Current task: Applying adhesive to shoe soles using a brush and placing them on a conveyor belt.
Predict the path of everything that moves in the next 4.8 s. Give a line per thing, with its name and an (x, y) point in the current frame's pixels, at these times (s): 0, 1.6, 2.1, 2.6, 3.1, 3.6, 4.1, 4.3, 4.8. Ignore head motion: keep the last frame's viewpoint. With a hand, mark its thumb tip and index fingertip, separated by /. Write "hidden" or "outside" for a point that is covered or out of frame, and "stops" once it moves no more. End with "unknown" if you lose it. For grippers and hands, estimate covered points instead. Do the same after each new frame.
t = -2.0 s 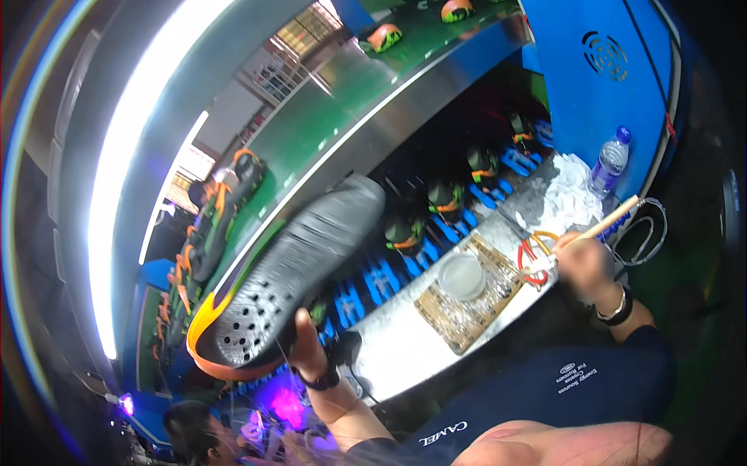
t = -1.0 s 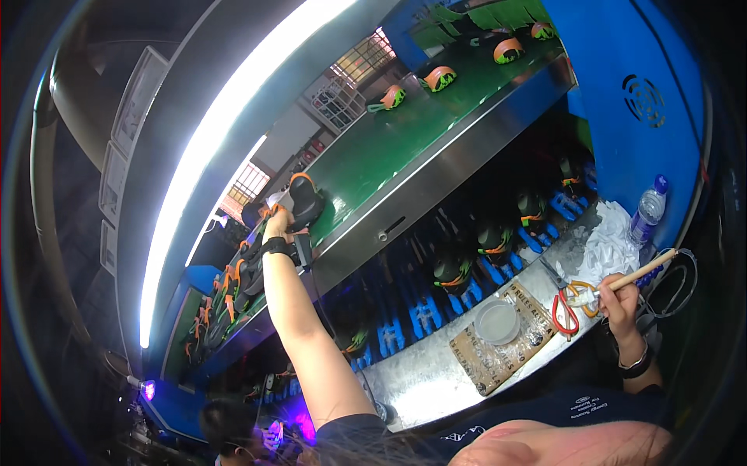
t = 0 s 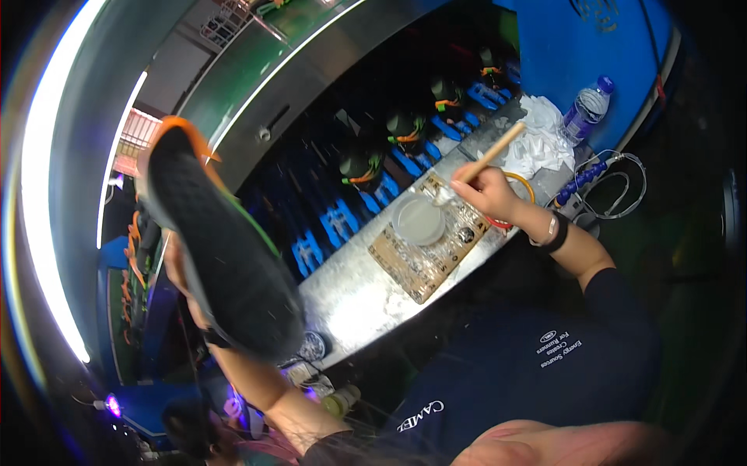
wooden-handled glue brush: (482, 162) (448, 186) (432, 211) (436, 217) (446, 214) (446, 221) (460, 277) (462, 292) (454, 259)
black sole with orange and green trim: (219, 245) hidden hidden hidden (388, 334) (394, 332) (378, 327) (375, 324) (379, 319)
right hand: (456, 188)/(457, 187) (424, 216)/(423, 213) (407, 245)/(407, 240) (413, 249)/(412, 245) (418, 245)/(414, 241) (416, 254)/(412, 248) (426, 306)/(417, 300) (428, 324)/(421, 320) (419, 302)/(411, 299)

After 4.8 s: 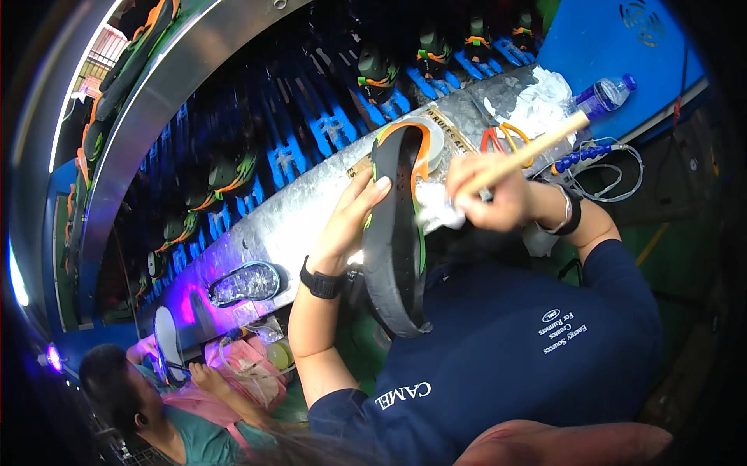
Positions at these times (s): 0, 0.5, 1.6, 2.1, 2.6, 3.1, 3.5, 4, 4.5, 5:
wooden-handled glue brush: (514, 162) (503, 164) (613, 147) (597, 137) (598, 141) (604, 149) (570, 130) (463, 116) (473, 121) (489, 148)
black sole with orange and green trim: (396, 230) (388, 227) hidden outside stops
black sole with orange and green trim: hidden hidden hidden (137, 34) (142, 39) (134, 28) (137, 191) (380, 258) (376, 242) (309, 170)
left hand: (385, 180)/(392, 167) (379, 181)/(394, 171) outside (133, 45)/(106, 76) (135, 64)/(122, 77) (112, 45)/(97, 58) unknown
right hand: (462, 207)/(455, 202) (458, 188)/(452, 183) (584, 136)/(585, 128) (571, 129)/(571, 123) (570, 134)/(569, 127) (574, 141)/(572, 134) (533, 134)/(531, 124) (441, 135)/(442, 134) (442, 135)/(441, 131) (447, 191)/(439, 184)

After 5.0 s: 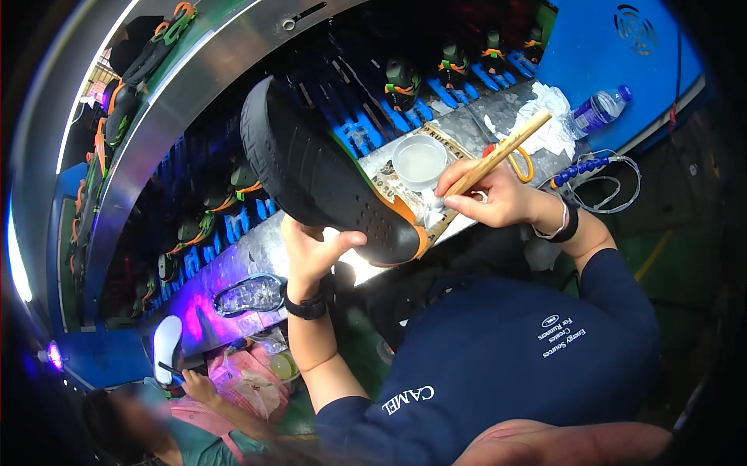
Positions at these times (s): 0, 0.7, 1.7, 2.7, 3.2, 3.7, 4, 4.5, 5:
wooden-handled glue brush: (490, 162) (488, 169) (500, 182) (488, 159) (493, 106) (605, 162) (672, 198) (633, 167) (618, 155)
black sole with orange and green trim: (327, 181) (325, 173) (323, 178) (372, 177) (387, 189) (415, 156) outside outside outside
left hand: (365, 235)/(336, 189) (379, 240)/(343, 196) (381, 244)/(341, 200) (384, 218)/(369, 177) (395, 235)/(386, 188) (409, 154)/(405, 128) outside (151, 39)/(140, 52) (136, 58)/(133, 68)
right hand: (452, 202)/(444, 195) (449, 206)/(445, 202) (453, 216)/(448, 209) (440, 193)/(435, 189) (436, 134)/(432, 128) (562, 173)/(559, 166) (647, 185)/(643, 174) (614, 156)/(610, 153) (593, 142)/(591, 140)

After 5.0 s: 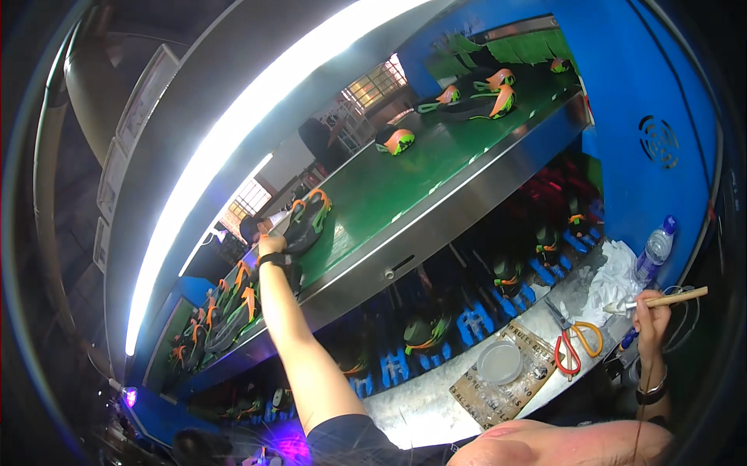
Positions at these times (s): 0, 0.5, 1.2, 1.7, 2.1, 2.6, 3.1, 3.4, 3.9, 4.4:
wooden-handled glue brush: (663, 301) (650, 307) (558, 324) (531, 328) (529, 327) (531, 358) (512, 368) (520, 379) (529, 376) (521, 381)
black sole with orange and green trim: (301, 228) (331, 247) (389, 393) (423, 448) (429, 447) (439, 447) (442, 447) (450, 446) (449, 448) (452, 441)
left hand: (279, 236)/(276, 242) (332, 255)/(305, 238) (373, 374)/(415, 366) (408, 428)/(443, 426) (408, 433)/(442, 430) (410, 432)/(441, 429) (428, 424)/(457, 420) (434, 419)/(459, 413) (429, 422)/(449, 409) (433, 415)/(450, 398)
right hand: (641, 302)/(640, 299) (624, 315)/(622, 311) (531, 347)/(530, 345) (513, 347)/(515, 344) (514, 347)/(516, 343) (501, 382)/(497, 376) (485, 385)/(481, 381) (493, 399)/(490, 395) stops

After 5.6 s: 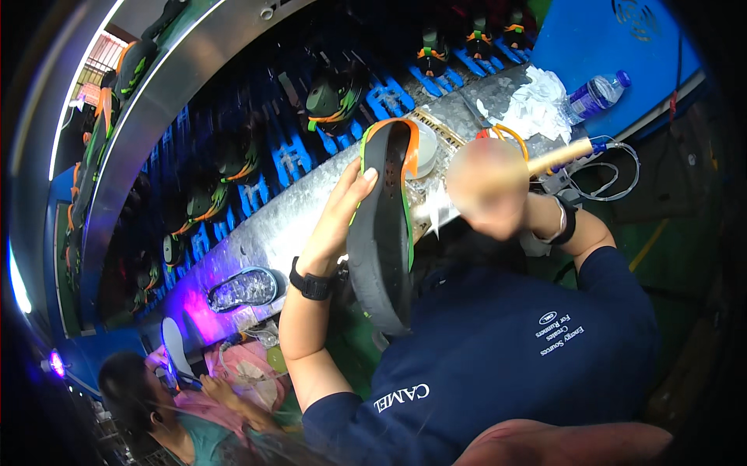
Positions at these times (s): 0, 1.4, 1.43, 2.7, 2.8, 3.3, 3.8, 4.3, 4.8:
wooden-handled glue brush: (514, 177) (610, 145) (607, 144) (572, 128) (551, 119) (447, 115) (486, 135) (485, 138) (498, 166)
black sole with orange and green trim: (383, 227) outside stops
black sole with orange and green trim: hidden hidden hidden (71, 64) (67, 101) (337, 241) (291, 147) (331, 128) (303, 139)
left hand: (372, 174)/(379, 158) outside outside (75, 100)/(58, 113) (56, 169)/(67, 131) (315, 264)/(323, 232) (333, 212)/(302, 169) (366, 213)/(335, 155) (362, 217)/(320, 170)
right hand: (463, 210)/(458, 201) (585, 137)/(578, 134) (583, 136)/(577, 135) (545, 129)/(542, 128) (514, 124)/(512, 124) (428, 134)/(428, 134) (443, 173)/(436, 167) (437, 172)/(429, 165) (449, 197)/(442, 191)

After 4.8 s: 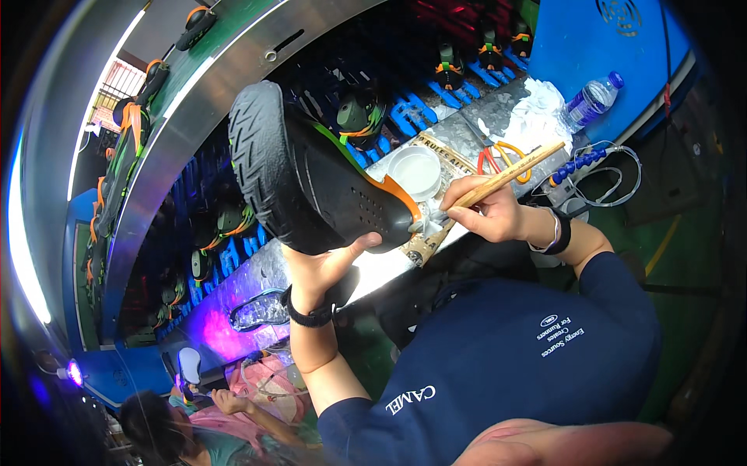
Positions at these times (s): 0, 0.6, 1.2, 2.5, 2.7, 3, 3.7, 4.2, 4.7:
wooden-handled glue brush: (495, 183) (496, 170) (494, 174) (492, 122) (496, 140) (647, 263) (710, 231) (638, 157) (584, 149)
black sole with orange and green trim: (317, 177) (325, 174) (336, 169) (392, 193) (392, 190) (388, 174) outside stops
black sole with orange and green trim: hidden hidden hidden hidden hidden hidden (206, 6) (197, 28) (221, 13)
left hand: (373, 235)/(336, 195) (378, 235)/(346, 197) (381, 234)/(344, 185) (399, 239)/(383, 183) (399, 233)/(382, 176) (379, 178)/(389, 148) (198, 2)/(195, 14) (177, 45)/(174, 56) (184, 59)/(177, 30)
right hand: (452, 214)/(446, 209) (455, 195)/(449, 186) (457, 200)/(450, 194) (441, 142)/(432, 134) (449, 162)/(442, 157) (581, 268)/(581, 245) (700, 270)/(696, 202) (609, 138)/(601, 132) (553, 139)/(543, 139)

